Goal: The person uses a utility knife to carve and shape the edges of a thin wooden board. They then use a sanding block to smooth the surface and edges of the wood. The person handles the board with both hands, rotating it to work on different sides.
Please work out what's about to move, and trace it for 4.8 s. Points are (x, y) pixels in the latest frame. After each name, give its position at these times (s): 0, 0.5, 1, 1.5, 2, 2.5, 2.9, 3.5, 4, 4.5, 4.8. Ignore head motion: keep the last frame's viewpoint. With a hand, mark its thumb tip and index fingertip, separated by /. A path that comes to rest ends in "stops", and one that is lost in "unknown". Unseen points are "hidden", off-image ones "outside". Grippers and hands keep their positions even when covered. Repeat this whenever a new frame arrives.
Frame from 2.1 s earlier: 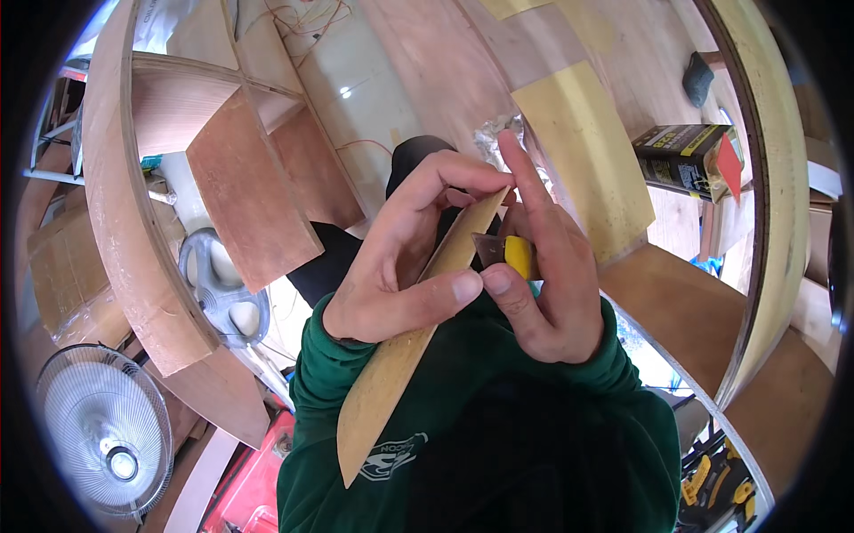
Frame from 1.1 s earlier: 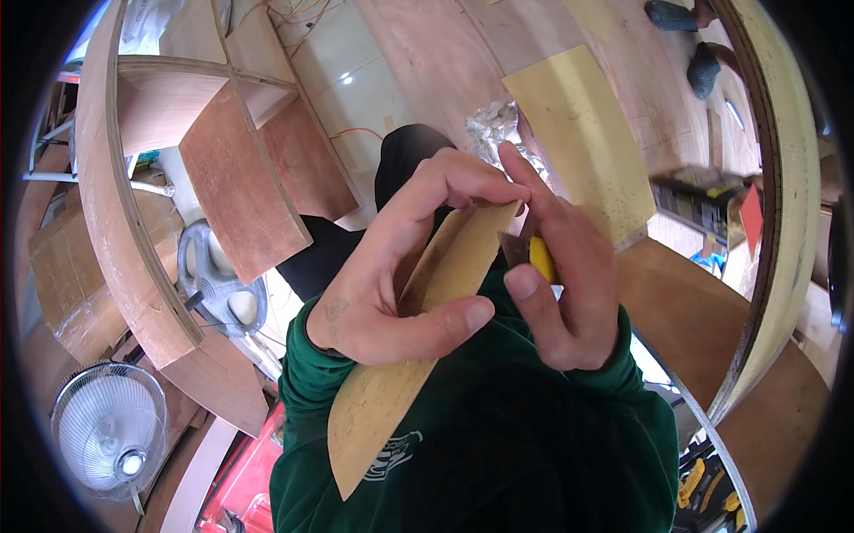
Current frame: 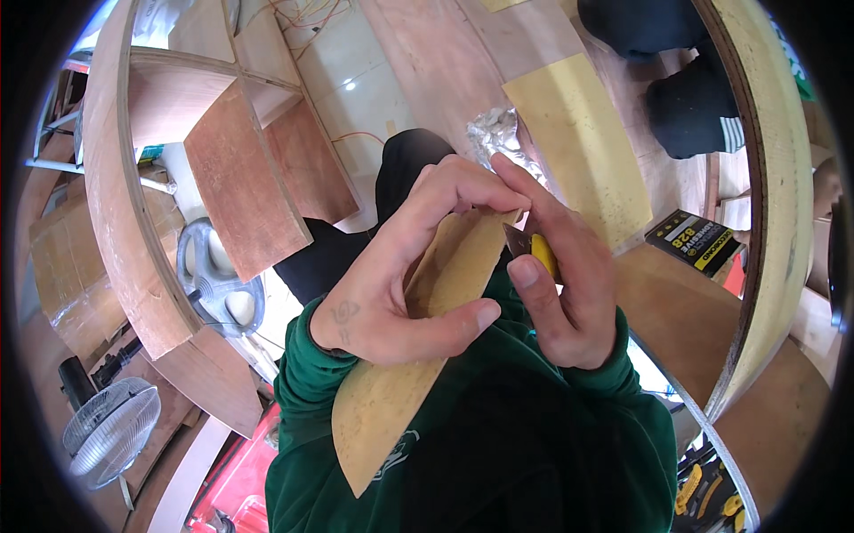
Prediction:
yellow utility knife: (542, 253) (546, 262) (544, 257) (536, 267) (537, 272) (537, 271) (537, 263) (536, 260) (532, 270) (532, 260) (525, 277)
left hand: (473, 314)/(523, 206) (474, 354)/(520, 221) (471, 350)/(516, 228) (466, 348)/(506, 231) (463, 350)/(510, 234) (463, 354)/(511, 237) (463, 352)/(510, 234) (468, 339)/(516, 238) (468, 338)/(516, 237) (468, 335)/(516, 236) (465, 329)/(515, 227)
right hand: (501, 265)/(509, 164) (509, 275)/(511, 174) (516, 264)/(506, 184) (503, 279)/(500, 188) (511, 287)/(499, 190) (499, 289)/(500, 184) (494, 279)/(499, 177) (495, 273)/(497, 181) (491, 283)/(497, 181) (490, 277)/(495, 181) (490, 296)/(510, 179)

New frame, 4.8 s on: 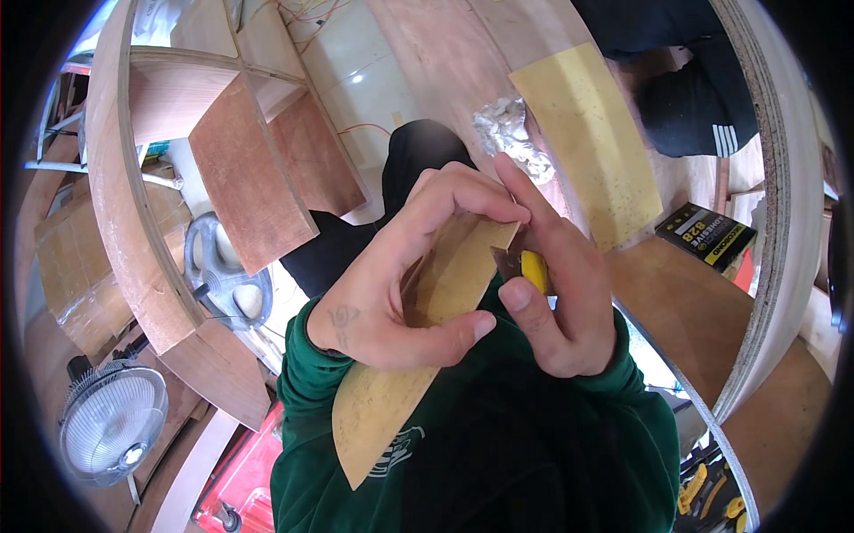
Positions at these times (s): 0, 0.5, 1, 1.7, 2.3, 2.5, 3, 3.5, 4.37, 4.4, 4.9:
thin wooden veneer board: (415, 336) (411, 332) (422, 328) (425, 324) (424, 322) (429, 318) (430, 318) (427, 321) (415, 324) stops
yellow utility knife: (532, 269) (538, 231) (535, 225) (491, 275) (506, 229) (522, 228) (516, 223) (518, 227) (520, 234) (523, 238) (520, 227)
left hand: (470, 322)/(522, 217) (465, 309)/(514, 201) (478, 305)/(523, 202) (473, 299)/(523, 199) (450, 323)/(510, 207) (456, 321)/(511, 202) (468, 309)/(515, 194) (460, 314)/(516, 205) (451, 322)/(510, 207) (448, 329)/(513, 213) (455, 311)/(509, 204)
right hand: (496, 288)/(516, 167) (521, 240)/(531, 199) (523, 232)/(523, 222) (484, 283)/(493, 274) (495, 254)/(513, 250) (518, 245)/(521, 237) (516, 237)/(525, 240) (529, 226)/(524, 237) (526, 230)/(519, 229) (527, 238)/(520, 233) (497, 243)/(516, 245)

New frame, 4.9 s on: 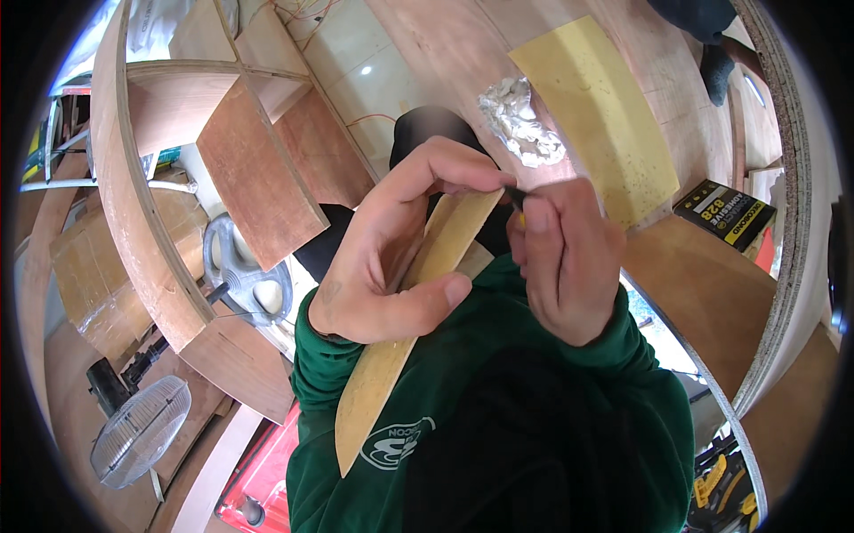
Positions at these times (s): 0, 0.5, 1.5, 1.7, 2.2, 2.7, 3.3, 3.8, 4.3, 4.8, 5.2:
thin wooden veneer board: (411, 313) (408, 315) (399, 306) (397, 304) (387, 302) (340, 237) (341, 252) (336, 275) (347, 270) (364, 283) (348, 259)
yellow utility knife: (519, 208) (484, 237) (485, 209) (488, 196) (496, 166) (502, 140) (406, 121) (385, 121) (407, 118) (424, 155) (441, 138)
left hand: (449, 298)/(501, 182) (440, 305)/(502, 194) (441, 277)/(491, 166) (439, 271)/(490, 160) (440, 254)/(477, 148) (272, 131)/(347, 77) (280, 118)/(355, 67) (297, 124)/(343, 117) (311, 115)/(352, 113) (271, 115)/(338, 109) (236, 215)/(260, 194)
right hand: (496, 226)/(516, 226) (484, 238)/(497, 240) (479, 227)/(501, 232) (483, 216)/(506, 215) (453, 241)/(485, 242) (470, 83)/(460, 76) (370, 100)/(384, 66) (316, 148)/(346, 66) (337, 95)/(365, 65) (401, 90)/(373, 115) (392, 110)/(398, 103)

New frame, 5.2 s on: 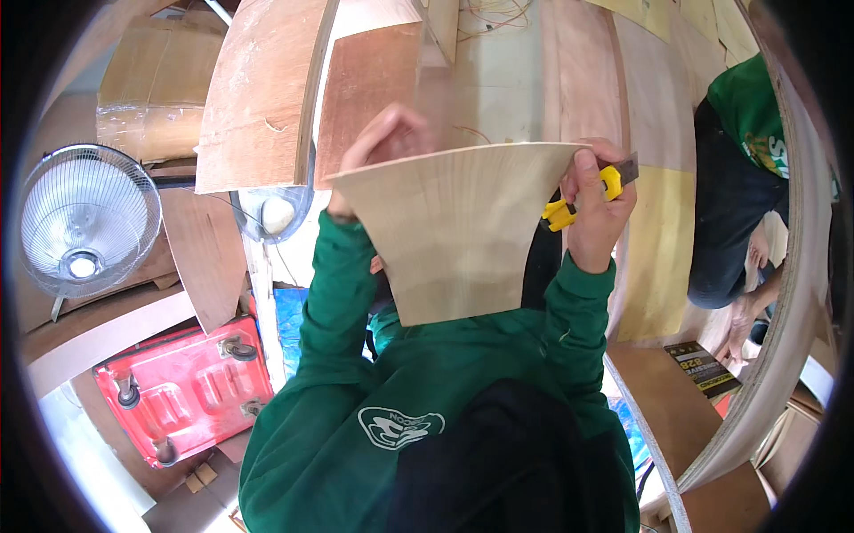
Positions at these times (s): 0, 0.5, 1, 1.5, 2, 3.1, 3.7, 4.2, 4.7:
thin wooden veneer board: (456, 227) (475, 200) (475, 202) (474, 201) (475, 200) (495, 231) (505, 216) (517, 185) (474, 220)
yellow utility knife: (591, 193) (610, 185) (610, 187) (610, 181) (611, 182) (654, 168) (623, 220) (518, 233) (609, 208)
left hand: (391, 120)/(429, 123) (378, 120)/(391, 125) (379, 120)/(392, 130) (377, 119)/(393, 121) (379, 117)/(392, 115) (449, 206)/(437, 201) (494, 195)/(477, 182) (500, 181)/(490, 176) (416, 187)/(407, 179)
right hand: (576, 153)/(578, 150) (607, 125)/(609, 121) (608, 131)/(615, 128) (602, 125)/(610, 123) (604, 124)/(612, 123) (641, 159)/(647, 154) (592, 204)/(608, 180) (521, 217)/(528, 188) (606, 212)/(615, 198)

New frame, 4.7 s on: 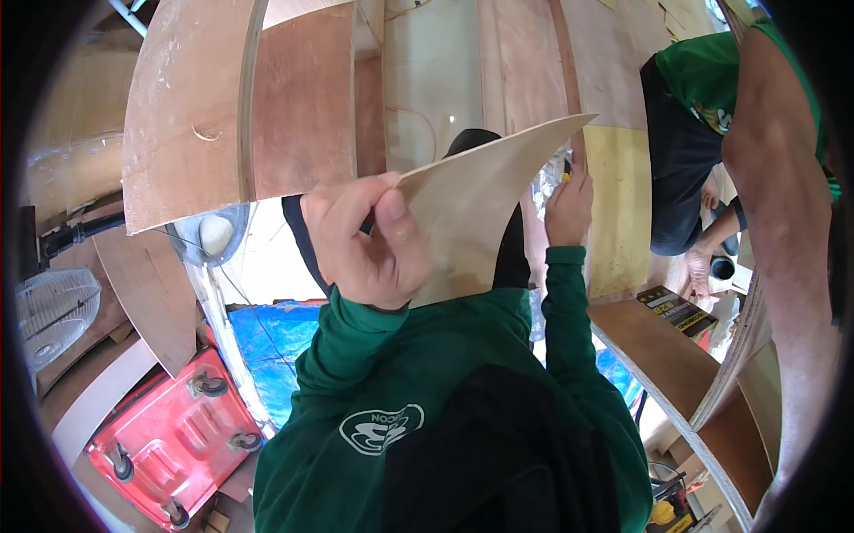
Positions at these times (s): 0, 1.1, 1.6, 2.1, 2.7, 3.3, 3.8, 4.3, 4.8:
thin wooden veneer board: (467, 213) (446, 180) (439, 180) (437, 180) (444, 176) (459, 171) (455, 171) (451, 176) (456, 149)
left hand: (392, 184)/(382, 176) (338, 81)/(337, 95) (339, 81)/(342, 95) (342, 81)/(344, 94) (375, 122)/(358, 103) (372, 152)/(367, 125) (386, 157)/(373, 128) (394, 175)/(372, 137) (392, 153)/(360, 99)
right hand: (564, 177)/(571, 163) (536, 136)/(543, 116) (536, 92)/(530, 84) (514, 76)/(506, 73) (533, 74)/(514, 76) (571, 83)/(554, 73) (537, 82)/(535, 73) (523, 121)/(545, 95) (537, 96)/(562, 61)

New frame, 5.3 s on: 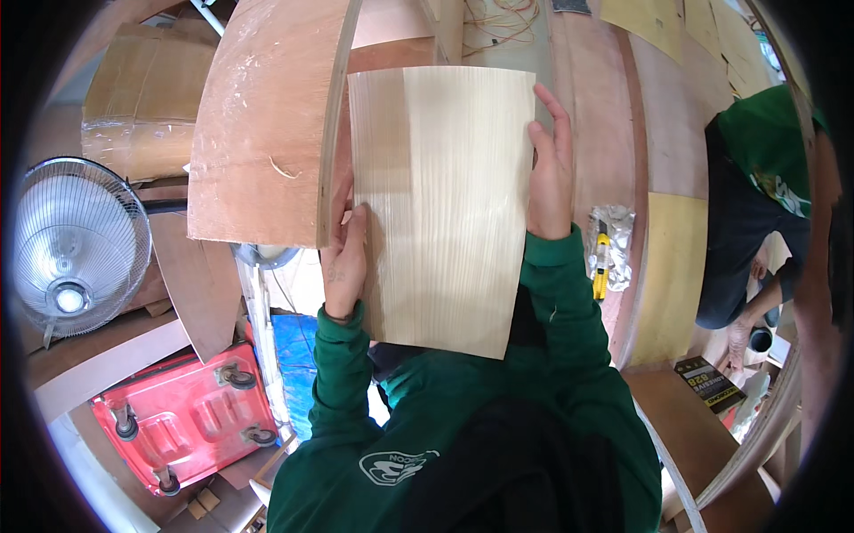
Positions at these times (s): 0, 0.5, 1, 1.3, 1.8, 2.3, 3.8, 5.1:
thin wooden veneer board: (440, 211) (400, 205) (430, 225) (462, 249) (498, 249) (502, 301) (550, 316) (547, 354)
dark sanding block: hidden hidden (571, 371) (571, 371) (571, 371) hidden hidden (652, 307)
left hand: (358, 207)/(349, 176) (313, 213)/(308, 190) (364, 197)/(371, 169) (419, 203)/(424, 184) (427, 228)/(451, 198) (482, 409)/(508, 397) (607, 257)/(612, 250) (628, 300)/(629, 298)
right hand: (536, 125)/(537, 91) (464, 123)/(458, 94) (516, 256)/(519, 235) (539, 283)/(542, 264) (559, 284)/(559, 266) (569, 222)/(534, 194) (555, 371)/(580, 350) (653, 322)/(663, 280)

